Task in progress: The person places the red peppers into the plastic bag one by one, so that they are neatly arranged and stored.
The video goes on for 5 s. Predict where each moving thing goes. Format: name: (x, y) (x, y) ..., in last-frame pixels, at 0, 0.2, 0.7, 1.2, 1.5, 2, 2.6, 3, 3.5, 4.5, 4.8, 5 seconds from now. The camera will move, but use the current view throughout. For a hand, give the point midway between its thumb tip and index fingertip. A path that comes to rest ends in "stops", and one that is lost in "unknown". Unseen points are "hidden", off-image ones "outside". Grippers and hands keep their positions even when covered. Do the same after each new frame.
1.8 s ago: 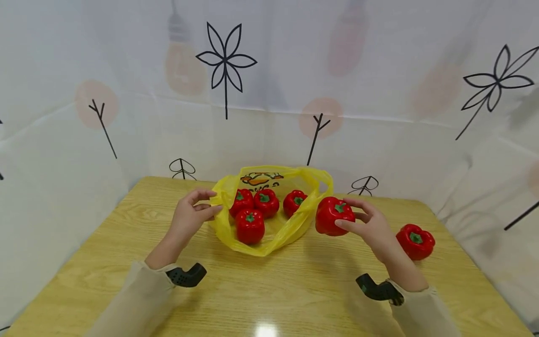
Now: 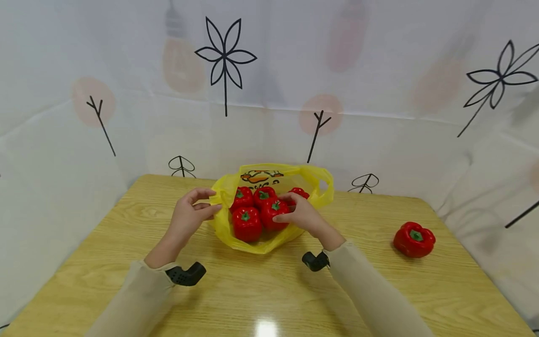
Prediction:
right hand: (283, 208) (282, 212) (281, 213) (288, 211) (294, 211) (308, 212) (322, 216) (336, 219) (354, 221) (398, 225) (408, 227) (416, 228)

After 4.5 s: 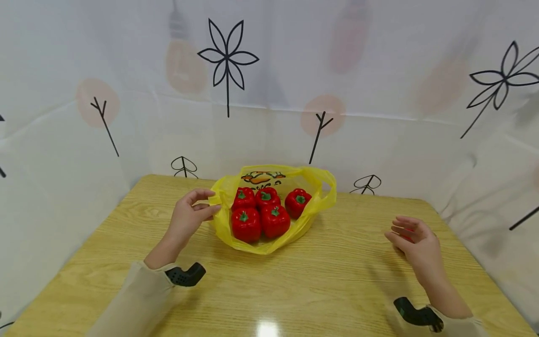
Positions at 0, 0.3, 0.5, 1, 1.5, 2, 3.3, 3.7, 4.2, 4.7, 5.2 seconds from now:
red bell pepper: (409, 242) (409, 242) (409, 242) (409, 242) (409, 242) (416, 240) (402, 238) (395, 233) (381, 226) (366, 222) (355, 219)
right hand: (400, 226) (411, 229) (419, 230) (438, 229) (436, 232) (430, 238) (415, 235) (408, 230) (394, 224) (380, 220) (370, 217)

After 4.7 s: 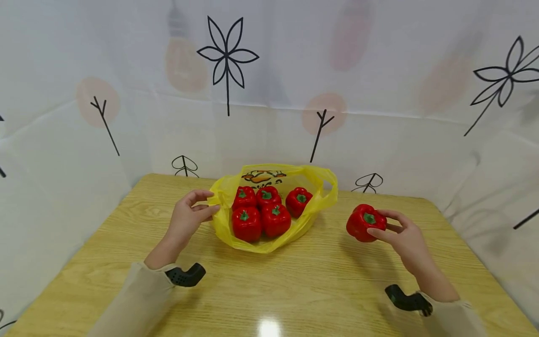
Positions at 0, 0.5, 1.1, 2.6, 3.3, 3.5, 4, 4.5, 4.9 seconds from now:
red bell pepper: (366, 223) (355, 219) (335, 214) (301, 201) (296, 206) (293, 206) (299, 215) stops
right hand: (381, 219) (371, 216) (352, 209) (312, 196) (306, 203) (302, 204) (306, 212) stops

